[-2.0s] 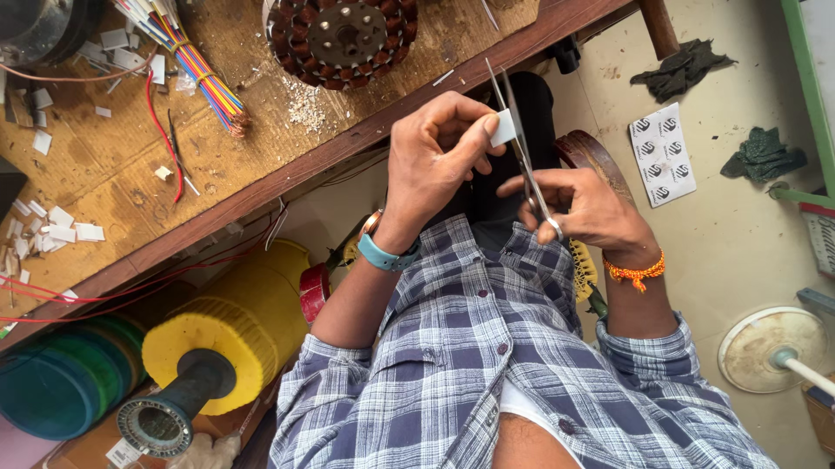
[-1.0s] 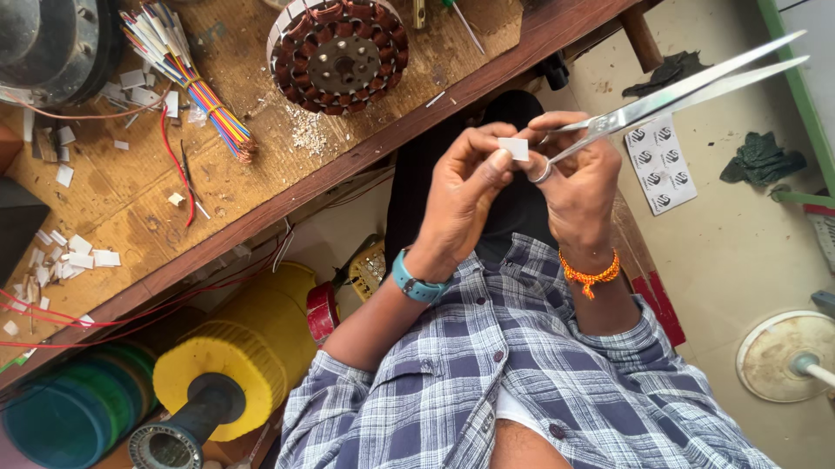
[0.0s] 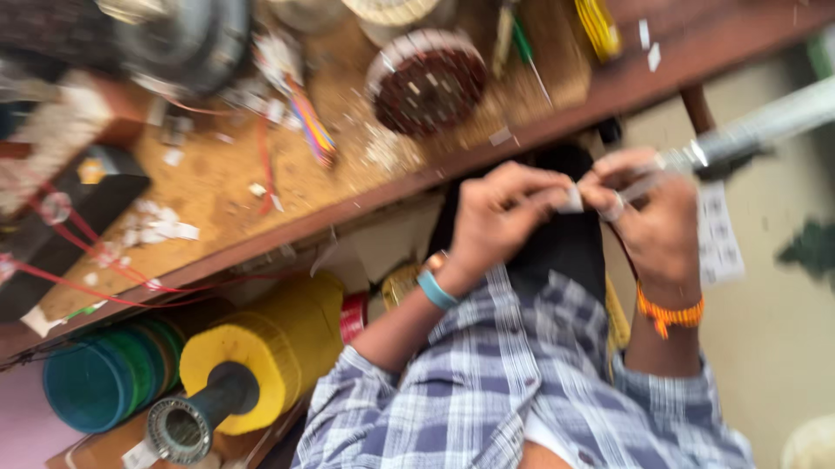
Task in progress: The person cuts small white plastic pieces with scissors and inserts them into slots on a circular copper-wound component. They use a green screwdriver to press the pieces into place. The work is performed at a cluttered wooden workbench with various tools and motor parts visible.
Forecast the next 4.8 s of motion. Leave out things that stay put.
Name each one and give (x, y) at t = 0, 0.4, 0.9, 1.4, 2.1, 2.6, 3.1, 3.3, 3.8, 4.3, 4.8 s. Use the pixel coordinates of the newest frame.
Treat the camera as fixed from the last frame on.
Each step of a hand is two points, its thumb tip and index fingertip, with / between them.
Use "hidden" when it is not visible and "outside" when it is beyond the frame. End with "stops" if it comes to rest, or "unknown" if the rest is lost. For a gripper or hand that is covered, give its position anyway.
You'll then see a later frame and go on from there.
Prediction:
steel scissors: (711, 147) (544, 215) (545, 210) (558, 213) (691, 154) (539, 209) (534, 207) (532, 209) (536, 207) (709, 25) (605, 55)
small white plastic piece: (570, 198) (528, 178) (532, 180) (522, 174) (584, 185) (546, 160) (534, 157) (533, 158) (524, 156) (490, 160) (527, 175)
left hand: (559, 195)/(563, 181) (522, 172)/(526, 164) (525, 169)/(528, 165) (518, 159)/(522, 157) (567, 189)/(575, 180) (530, 159)/(539, 151) (521, 157)/(528, 150) (521, 156)/(528, 149) (515, 151)/(522, 151) (477, 165)/(481, 162) (513, 179)/(515, 174)
right hand: (590, 198)/(602, 175) (551, 301)/(535, 256) (558, 297)/(543, 252) (579, 294)/(575, 279) (588, 183)/(611, 170) (555, 290)/(543, 245) (558, 283)/(552, 247) (560, 285)/(553, 249) (566, 278)/(563, 262) (742, 88)/(790, 57) (528, 188)/(531, 171)

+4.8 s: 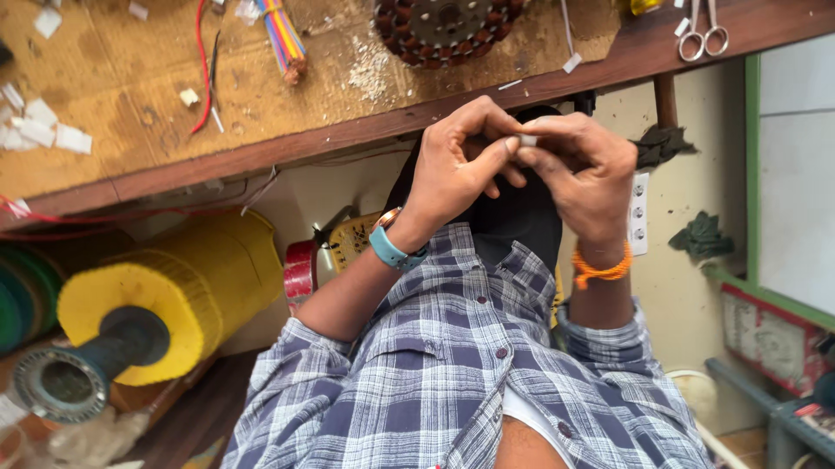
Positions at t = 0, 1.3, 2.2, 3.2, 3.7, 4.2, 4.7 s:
steel scissors: (702, 20) (702, 20) (702, 20) (702, 20) (702, 20) (702, 20) (705, 39)
small white plastic piece: (527, 139) (524, 137) (571, 111) (547, 133) (539, 128) (541, 122) (523, 99)
left hand: (512, 141)/(514, 136) (522, 141)/(513, 140) (565, 121)/(568, 105) (539, 135)/(539, 132) (538, 126)/(528, 125) (537, 118)/(537, 110) (514, 102)/(512, 79)
right hand: (525, 155)/(532, 136) (525, 132)/(538, 118) (579, 113)/(592, 88) (546, 129)/(562, 128) (545, 124)/(546, 113) (688, 53)/(670, 61) (695, 105)/(737, 67)

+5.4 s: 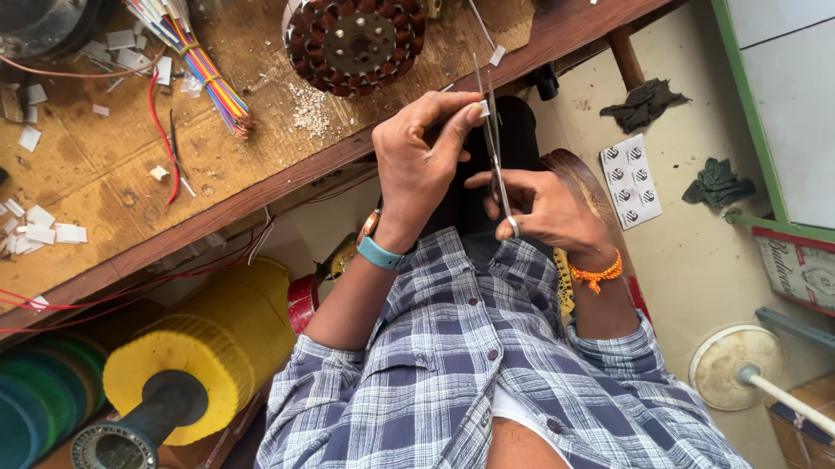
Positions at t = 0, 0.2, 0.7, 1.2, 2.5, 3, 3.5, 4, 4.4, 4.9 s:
steel scissors: (496, 154) (497, 154) (501, 155) outside hidden outside stops
circular copper-wound stator: (354, 42) (354, 42) (354, 42) (354, 42) (354, 42) (366, 24) (359, 43) (355, 36) (357, 22) (353, 41)
small white plastic piece: (481, 109) (482, 113) (468, 109) (466, 130) (513, 170) (551, 111) (400, 76) (403, 67) (402, 52) (394, 24)
left hand: (475, 107)/(479, 94) (473, 110)/(477, 98) (463, 100)/(471, 99) (447, 123)/(454, 116) (501, 177)/(500, 155) (381, 17)/outside (391, 58)/(359, 5) (384, 60)/outside (378, 47)/outside (386, 54)/outside
right hand: (492, 239)/(472, 186) (495, 237)/(476, 190) (507, 227)/(502, 196) (656, 20)/outside (526, 164)/(523, 160) (553, 107)/(561, 98) (400, 60)/(413, 63) (402, 69)/(422, 53) (404, 54)/(425, 38) (397, 18)/(405, 12)

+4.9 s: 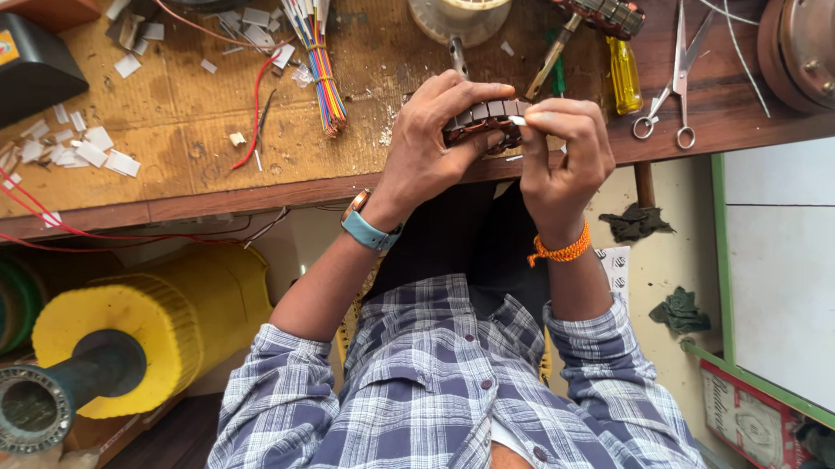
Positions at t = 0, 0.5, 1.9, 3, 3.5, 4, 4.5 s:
circular copper-wound stator: (485, 124) (488, 126) (498, 142) (513, 149) (477, 156) (483, 173) (487, 172)
small white plastic piece: (518, 121) (497, 132) (494, 140) (490, 167) (473, 166) (475, 175) hidden
left hand: (494, 137)/(505, 88) (491, 143)/(502, 98) (490, 151)/(494, 111) (485, 179)/(491, 128) (480, 173)/(454, 128) (480, 181)/(460, 144) (481, 176)/(463, 146)
right hand: (521, 117)/(534, 117) (509, 127)/(511, 123) (507, 140)/(506, 135) (486, 164)/(511, 129) (473, 172)/(490, 127) (470, 176)/(487, 141) (477, 175)/(495, 147)

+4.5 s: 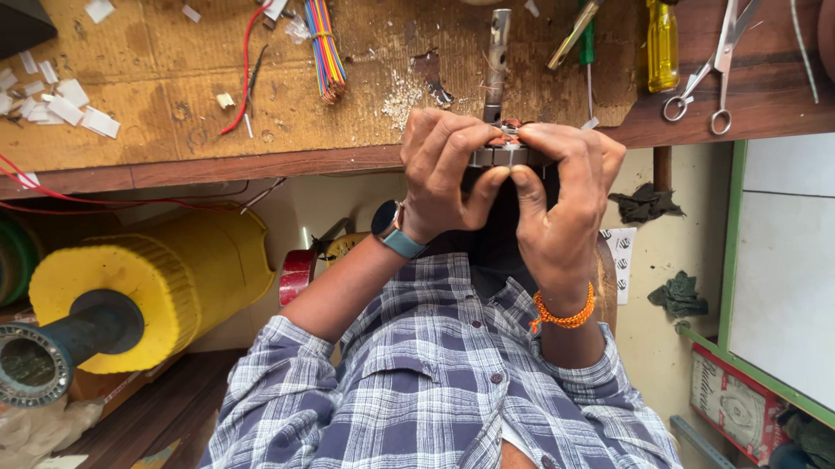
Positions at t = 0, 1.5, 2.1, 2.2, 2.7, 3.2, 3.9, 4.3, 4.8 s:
circular copper-wound stator: (506, 154) (532, 120) (520, 108) (522, 104) (485, 77) (503, 96) stops
left hand: (509, 168)/(491, 131) (537, 141)/(563, 86) (537, 111)/(541, 76) (536, 113)/(534, 80) (492, 34)/(487, 23) (486, 85)/(492, 53) (67, 149)/(8, 138) (69, 149)/outside (69, 138)/(9, 117)
right hand: (505, 167)/(527, 135) (558, 138)/(562, 133) (545, 104)/(556, 112) (545, 104)/(556, 112) (658, 147)/(648, 130) unknown

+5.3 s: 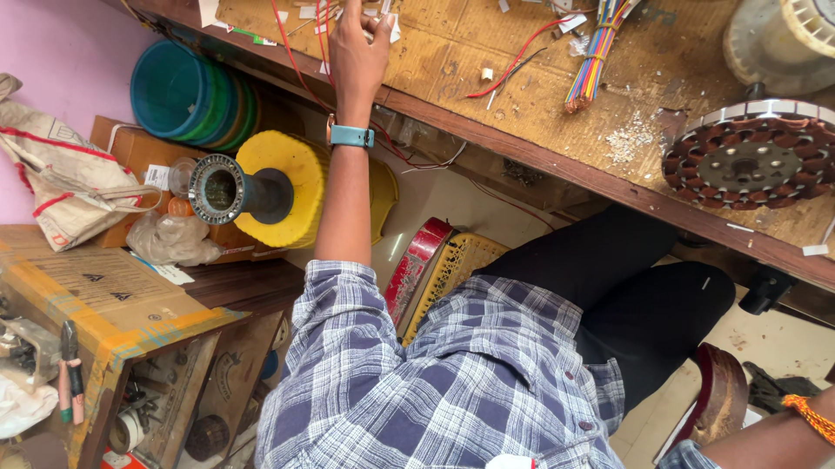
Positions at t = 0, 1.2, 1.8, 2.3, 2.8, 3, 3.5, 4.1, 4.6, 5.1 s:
steel scissors: hidden hidden outside outside (814, 255) (832, 253) (681, 267) (681, 269) (708, 294) (790, 280)
small white plastic piece: (389, 26) (479, 81) (707, 221) (736, 244) (755, 246) (749, 233) (736, 208) (732, 203) (718, 174) (712, 263)
left hand: (388, 18)/outside (468, 117)/(468, 73) (694, 216)/(715, 180) (731, 237)/(729, 230) (744, 239)/(767, 231) (751, 226)/(763, 219) (743, 197)/(738, 200) (735, 189)/(730, 196) (720, 168)/(723, 171) (697, 258)/(707, 250)

